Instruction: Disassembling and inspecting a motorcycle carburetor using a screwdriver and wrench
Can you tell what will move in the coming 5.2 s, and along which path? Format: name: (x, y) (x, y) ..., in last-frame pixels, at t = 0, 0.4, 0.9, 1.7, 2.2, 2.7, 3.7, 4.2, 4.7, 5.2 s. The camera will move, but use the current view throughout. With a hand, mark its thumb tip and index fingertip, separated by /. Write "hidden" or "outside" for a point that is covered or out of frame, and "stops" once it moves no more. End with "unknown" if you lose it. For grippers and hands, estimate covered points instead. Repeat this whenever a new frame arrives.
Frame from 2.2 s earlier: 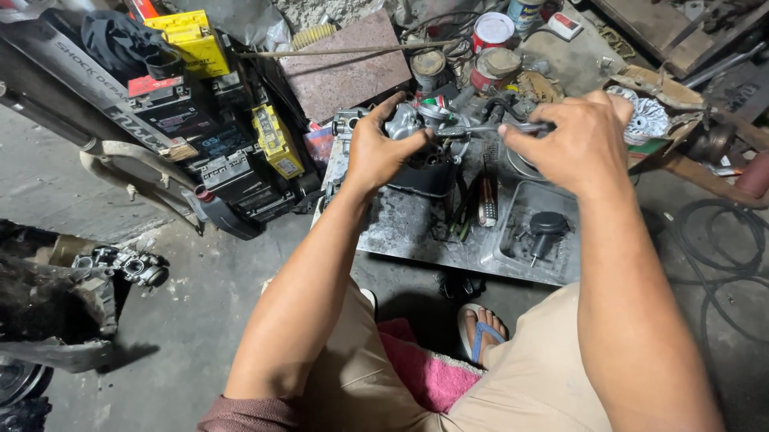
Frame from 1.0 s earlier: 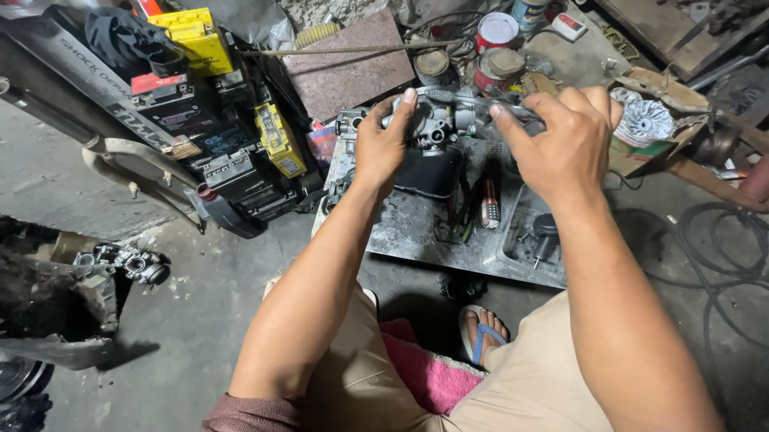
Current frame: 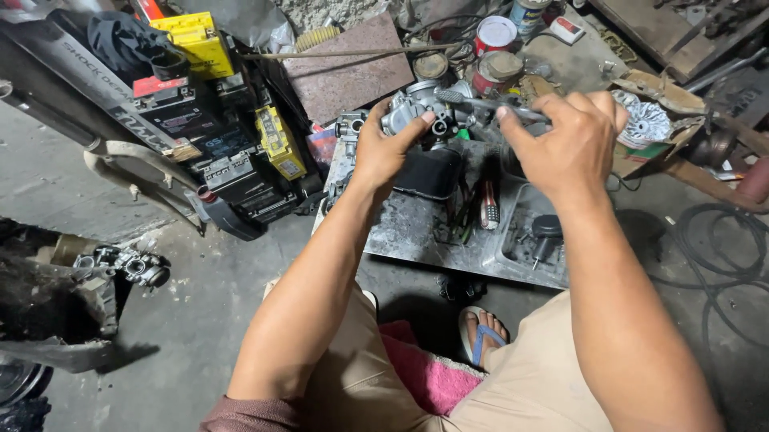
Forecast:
silver carburetor body: (423, 110) (424, 113) (422, 108) (424, 113) (420, 105) (416, 108) (430, 135) (435, 137) (430, 128) (429, 123)
small green-handled wire brush: (490, 106) (488, 105) (497, 99) (496, 100) (477, 115) (491, 91) (528, 103) (507, 112) (493, 116) (504, 107)
left hand: (428, 117)/(392, 101) (429, 119)/(395, 103) (425, 116)/(389, 103) (429, 126)/(401, 98) (432, 132)/(389, 95) (422, 130)/(381, 90) (426, 156)/(410, 114) (427, 161)/(417, 115) (422, 159)/(412, 110) (427, 157)/(410, 98)
right hand: (500, 116)/(534, 111) (500, 112)/(529, 115) (514, 108)/(540, 111) (508, 108)/(532, 110) (494, 130)/(494, 145) (512, 106)/(520, 112) (541, 102)/(556, 89) (513, 111)/(534, 98) (508, 116)/(526, 102) (529, 110)/(542, 109)

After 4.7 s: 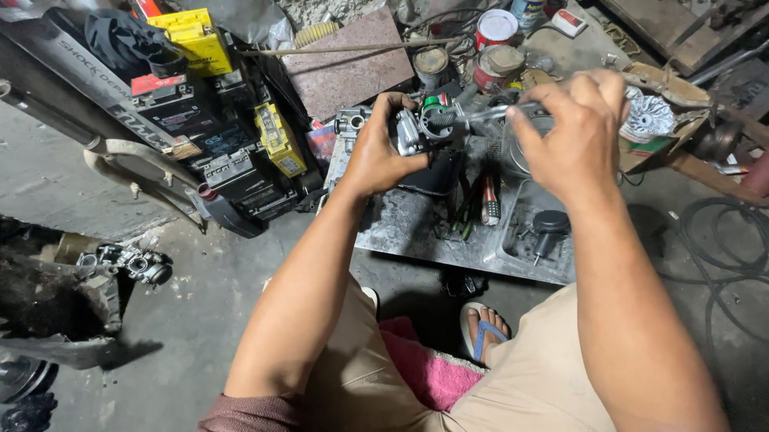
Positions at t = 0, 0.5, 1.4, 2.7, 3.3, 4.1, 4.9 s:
silver carburetor body: (429, 126) (428, 121) (423, 95) (417, 92) (379, 98) (393, 102) (381, 94)
small green-handled wire brush: (493, 113) (503, 104) (489, 95) (496, 104) (470, 172) (471, 109) (455, 110)
left hand: (421, 157)/(411, 108) (426, 155)/(408, 95) (416, 121)/(414, 83) (412, 130)/(400, 79) (395, 115)/(349, 92) (404, 119)/(361, 102) (397, 96)/(360, 97)
right hand: (508, 113)/(526, 99) (529, 107)/(543, 106) (517, 106)/(530, 97) (520, 115)/(532, 105) (483, 177)/(482, 161) (496, 130)/(491, 115) (479, 132)/(477, 120)

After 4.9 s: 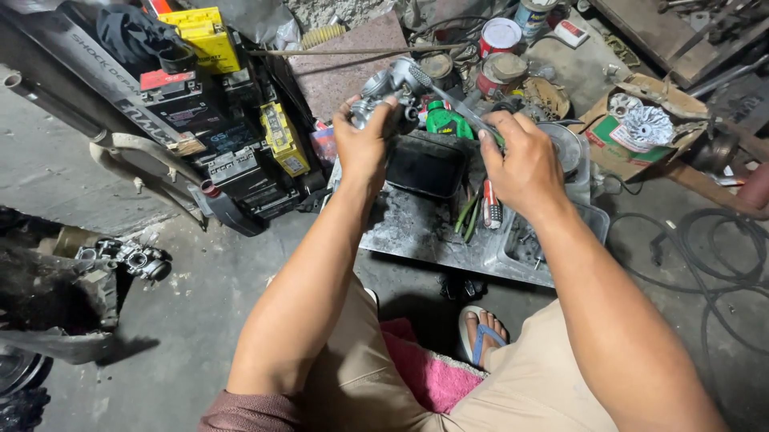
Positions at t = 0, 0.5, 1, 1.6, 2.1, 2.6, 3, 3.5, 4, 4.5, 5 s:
silver carburetor body: (389, 94) (393, 95) (395, 96) (402, 97) (407, 98) (404, 100) (403, 100) (406, 97) (416, 99) (404, 90) (414, 94)
small green-handled wire brush: (463, 112) (462, 114) (466, 113) (478, 109) (483, 106) (479, 106) (475, 114) (481, 104) (486, 103) (498, 95) (495, 98)
left hand: (405, 96)/(368, 97) (379, 88)/(376, 108) (390, 92)/(366, 102) (402, 105)/(369, 97) (413, 110)/(373, 92) (415, 114)/(375, 91) (414, 114)/(374, 92) (419, 115)/(377, 92) (427, 118)/(385, 83) (418, 111)/(371, 85) (431, 115)/(386, 82)
right hand: (485, 134)/(483, 121) (485, 137)/(482, 123) (491, 139)/(490, 127) (498, 133)/(496, 123) (497, 130)/(502, 123) (498, 128)/(500, 124) (494, 133)/(494, 126) (501, 126)/(499, 120) (505, 120)/(505, 115) (518, 112)/(518, 110) (514, 115)/(515, 113)

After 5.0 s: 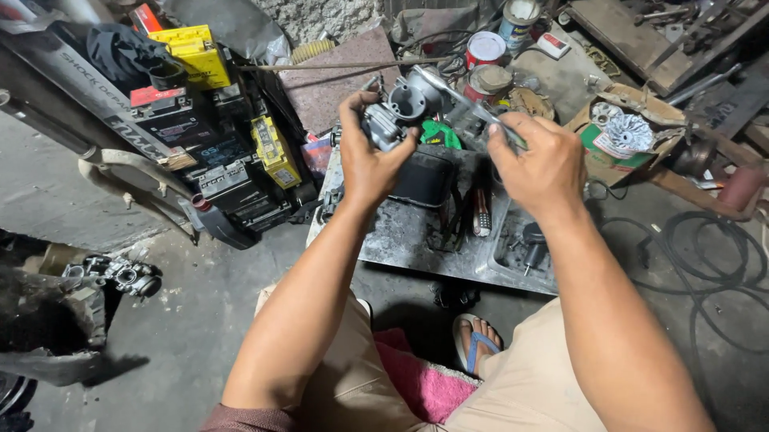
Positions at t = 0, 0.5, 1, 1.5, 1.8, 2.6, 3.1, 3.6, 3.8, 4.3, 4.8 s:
silver carburetor body: (400, 108) (415, 115) (428, 119) (433, 122) (444, 119) (383, 98) (368, 100) (379, 108) (385, 108) (381, 108) (389, 109)
small green-handled wire brush: (478, 112) (480, 109) (478, 120) (483, 120) (490, 120) (466, 109) (465, 116) (466, 108) (472, 104) (463, 109) (488, 103)
left hand: (416, 128)/(372, 97) (422, 142)/(386, 102) (417, 150)/(416, 108) (427, 154)/(425, 110) (439, 157)/(435, 116) (366, 96)/(349, 103) (321, 96)/(358, 103) (338, 101)/(374, 108) (342, 100)/(374, 110) (340, 96)/(368, 107) (344, 97)/(372, 112)
right hand: (497, 127)/(497, 125) (499, 126)/(498, 124) (491, 137)/(502, 126) (501, 141)/(506, 128) (505, 138)/(506, 129) (486, 126)/(485, 121) (489, 126)/(489, 124) (489, 128)/(490, 124) (494, 120)/(492, 118) (485, 125)/(483, 118) (507, 121)/(506, 117)

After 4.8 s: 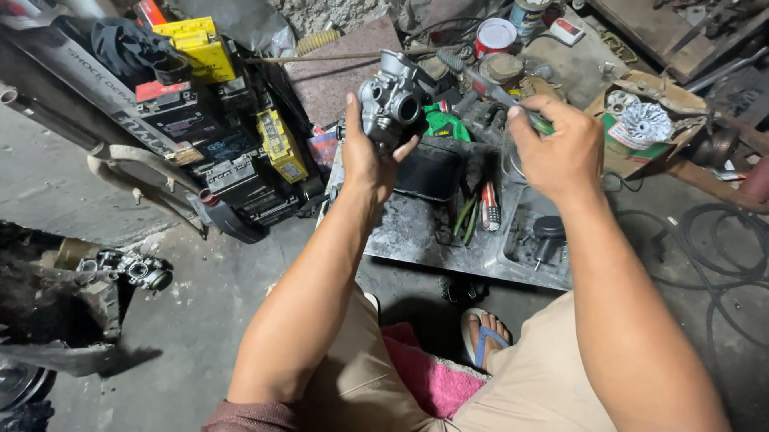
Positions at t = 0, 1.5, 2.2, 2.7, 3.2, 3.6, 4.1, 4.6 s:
silver carburetor body: (395, 101) (403, 114) (392, 108) (389, 106) (377, 99) (381, 100) (368, 97) (395, 104)
small green-handled wire brush: (499, 94) (467, 152) (480, 121) (462, 123) (432, 135) (452, 117) (430, 134) (440, 135)
left hand: (348, 89)/(378, 104) (379, 99)/(399, 110) (358, 95)/(392, 109) (350, 95)/(383, 116) (344, 98)/(379, 98) (345, 95)/(392, 107) (350, 100)/(386, 107) (366, 91)/(399, 118)
right hand: (518, 112)/(517, 108) (478, 164)/(484, 163) (494, 144)/(490, 135) (478, 129)/(499, 140) (449, 148)/(465, 146) (472, 133)/(485, 144) (444, 153)/(455, 164) (452, 154)/(463, 158)

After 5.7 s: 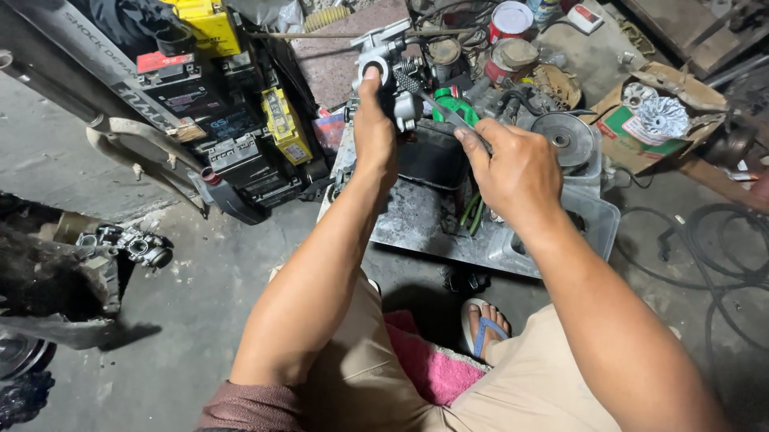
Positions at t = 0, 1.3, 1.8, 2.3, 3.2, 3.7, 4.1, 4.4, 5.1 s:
silver carburetor body: (392, 77) (434, 91) (416, 88) (422, 89) (406, 79) (408, 79) (410, 78) (401, 75) (399, 72)
small green-handled wire brush: (449, 115) (482, 134) (515, 88) (475, 95) (471, 92) (474, 91) (474, 92) (470, 94) (489, 93)
left hand: (370, 72)/(390, 71) (412, 72)/(430, 93) (396, 77)/(409, 90) (409, 76)/(429, 105) (407, 68)/(407, 90) (408, 77)/(416, 86) (412, 79)/(401, 92) (397, 74)/(406, 83) (422, 85)/(383, 89)
right hand: (461, 133)/(476, 139) (493, 157)/(498, 153) (535, 109)/(539, 130) (495, 113)/(512, 116) (486, 114)/(503, 119) (488, 108)/(508, 113) (488, 109)/(509, 113) (487, 112)/(507, 113) (513, 104)/(521, 120)

